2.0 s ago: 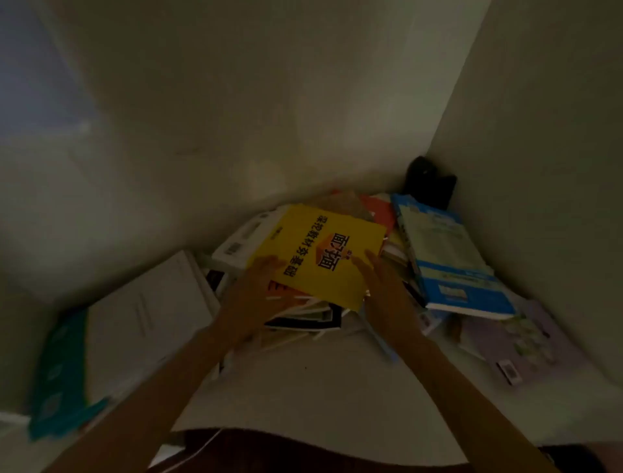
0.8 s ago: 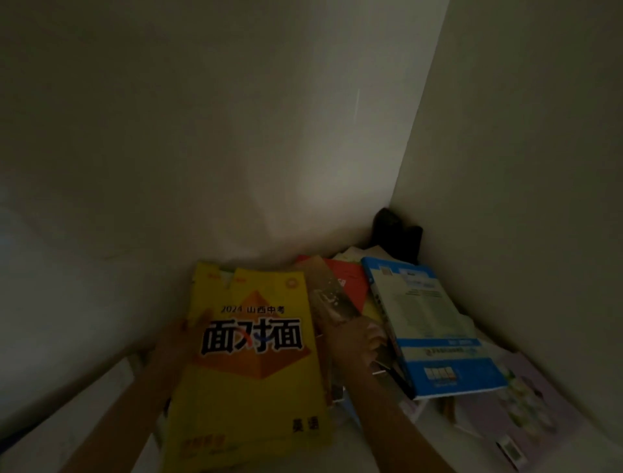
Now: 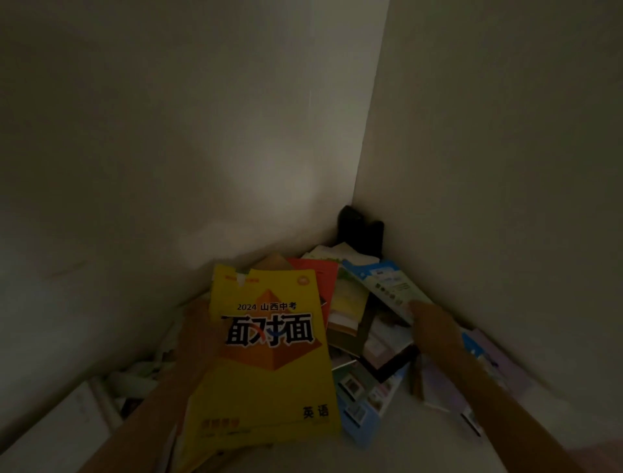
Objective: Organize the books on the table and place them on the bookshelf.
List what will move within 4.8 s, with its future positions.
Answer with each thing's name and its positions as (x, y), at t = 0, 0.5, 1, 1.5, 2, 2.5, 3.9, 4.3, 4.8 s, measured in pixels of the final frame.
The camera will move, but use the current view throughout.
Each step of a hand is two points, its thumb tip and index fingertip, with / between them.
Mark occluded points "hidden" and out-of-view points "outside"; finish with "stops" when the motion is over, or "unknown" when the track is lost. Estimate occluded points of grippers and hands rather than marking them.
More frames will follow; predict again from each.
yellow English workbook: (265, 361) (270, 374) hidden hidden hidden hidden hidden hidden hidden
blue and white exam textbook: (419, 312) (370, 269) (269, 345) (259, 354) (268, 377) outside (476, 442) (457, 418) (457, 418)
white and olive book: (273, 263) (273, 263) (273, 263) (273, 263) (273, 263) (273, 263) (273, 263) (260, 331) (233, 376)
left hand: (237, 313)/(214, 301) (368, 226)/(330, 231) (218, 340)/(216, 346) (219, 355)/(197, 356) (217, 391)/(203, 376) outside/(310, 442) (397, 429)/(400, 409) (270, 360)/(236, 332) (226, 382)/(238, 349)
right hand: (413, 312)/(410, 297) (439, 192)/(442, 166) (294, 318)/(295, 306) (294, 336)/(318, 333) (301, 366)/(303, 359) outside (491, 424)/(504, 423) (305, 342)/(306, 346) (303, 327)/(312, 314)

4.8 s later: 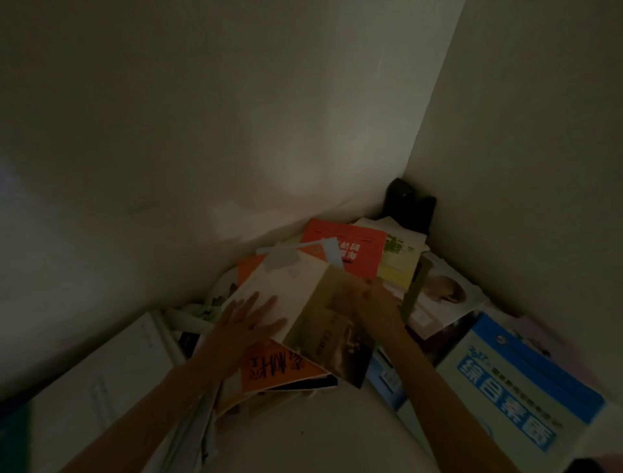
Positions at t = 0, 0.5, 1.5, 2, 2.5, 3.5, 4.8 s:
white and olive book: (307, 312) (299, 331) (361, 317) (379, 332) (378, 301) (313, 312) (430, 323)
orange magazine: (273, 366) (273, 366) (297, 292) (291, 289) (281, 304) (269, 366) (404, 398)
light blue booklet: (329, 251) (329, 251) (329, 251) (329, 251) (329, 251) (329, 251) (292, 286)
left hand: (273, 329)/(285, 302) (266, 313)/(248, 300) (304, 287)/(302, 272) (290, 256)/(293, 261) (291, 340)/(282, 364) (249, 293)/(250, 292) (342, 336)/(324, 284)
right hand: (351, 289)/(358, 279) (323, 296)/(344, 278) (395, 321)/(390, 313) (410, 320)/(403, 296) (400, 283)/(404, 263) (348, 290)/(339, 288) (461, 320)/(470, 304)

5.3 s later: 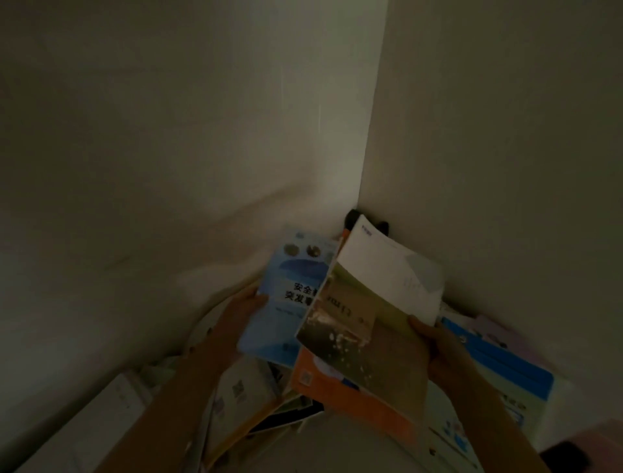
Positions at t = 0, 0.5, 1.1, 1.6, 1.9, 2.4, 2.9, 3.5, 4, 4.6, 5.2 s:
yellow English workbook: hidden hidden hidden hidden (523, 325) (466, 360) (434, 257) hidden hidden hidden hidden
blue and white exam textbook: (492, 395) (492, 395) (492, 395) (492, 395) (533, 341) (465, 399) (438, 286) hidden hidden hidden hidden
white and olive book: (360, 340) (316, 350) (474, 415) (465, 416) (466, 413) (415, 443) (381, 388) hidden hidden hidden hidden
orange magazine: (351, 425) (310, 446) outside outside outside (455, 425) (483, 345) hidden hidden hidden hidden
light blue booklet: (290, 297) (280, 290) (442, 347) (433, 355) (415, 359) (362, 388) (303, 340) hidden hidden hidden hidden
left hand: (275, 289)/(276, 288) (285, 342)/(268, 332) (438, 406)/(428, 373) (441, 391)/(427, 389) (442, 398)/(405, 370) (396, 447)/(365, 384) (333, 383)/(303, 352) unknown

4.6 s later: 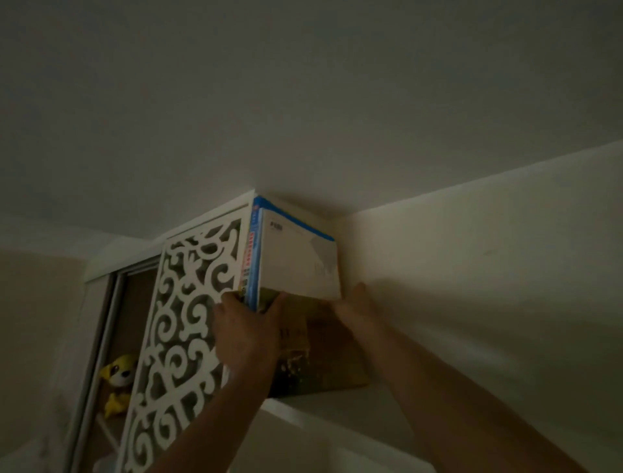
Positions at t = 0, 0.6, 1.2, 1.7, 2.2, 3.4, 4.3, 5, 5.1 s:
blue and white exam textbook: (255, 254) (252, 284) stops
orange magazine: (399, 325) (301, 385) hidden hidden hidden hidden hidden hidden hidden
light blue booklet: (255, 278) (257, 300) (252, 287) stops
left hand: (282, 294)/(239, 294) (259, 390)/(242, 309) (274, 464)/(272, 414) unknown
right hand: (324, 301)/(345, 291) (276, 378)/(288, 284) (296, 403)/(292, 368) unknown

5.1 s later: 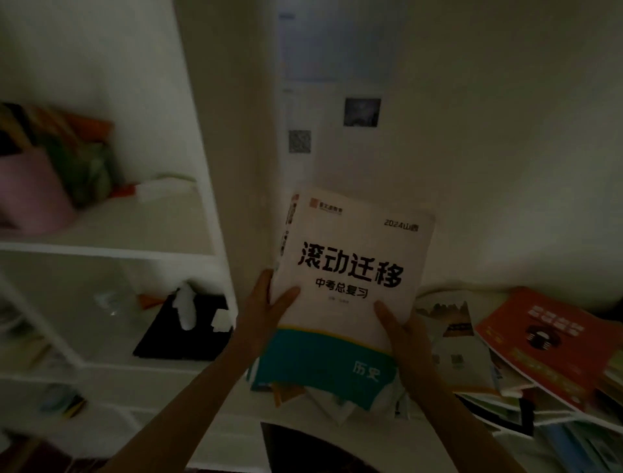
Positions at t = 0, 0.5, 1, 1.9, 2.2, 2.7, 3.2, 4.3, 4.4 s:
white and teal workbook: (343, 297) hidden hidden outside outside outside hidden hidden hidden
white and teal workbook: (289, 224) outside hidden outside outside hidden hidden hidden hidden
brown and white paperback: (387, 345) (387, 345) (387, 345) (387, 345) (387, 345) (387, 345) (387, 345) (301, 334) (302, 334)
red cover magazine with tan back: (286, 393) (286, 393) (286, 393) (286, 393) (286, 393) (286, 393) (286, 393) (329, 350) (328, 349)
right hand: (378, 303)/(381, 289) outside outside outside outside (92, 106)/(71, 71) (408, 374)/(403, 370) (361, 365)/(367, 360) (358, 356)/(358, 353)

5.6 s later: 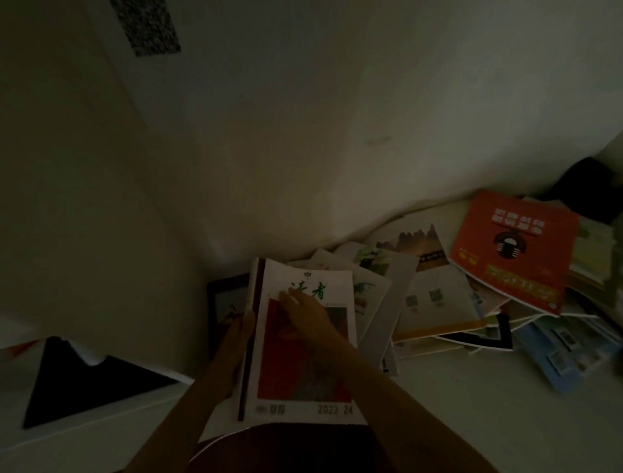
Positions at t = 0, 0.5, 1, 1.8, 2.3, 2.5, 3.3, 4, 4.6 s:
brown and white paperback: (249, 336) (233, 336) (234, 334) (242, 332) (242, 326) (242, 325) (233, 302) hidden hidden
red cover magazine with tan back: (304, 346) (284, 350) (289, 340) hidden hidden hidden hidden hidden hidden
magazine with blue mountain cover: (360, 293) (348, 300) (358, 304) (299, 340) (298, 332) (288, 333) hidden hidden hidden
magazine with green bird cover: (387, 283) (387, 283) (387, 283) (378, 295) (381, 264) (346, 309) (287, 341) outside hidden
left hand: (261, 311)/(270, 305) (266, 343)/(248, 312) (262, 330)/(252, 310) (268, 336)/(247, 312) (267, 328)/(251, 308) (264, 316)/(257, 302) (275, 337)/(249, 314) unknown
right hand: (280, 296)/(284, 294) (358, 324)/(357, 321) (357, 281)/(353, 273) (382, 323)/(387, 321) (378, 263)/(374, 259) (314, 307)/(314, 315) (304, 330)/(338, 309) (360, 457)/(351, 383) unknown

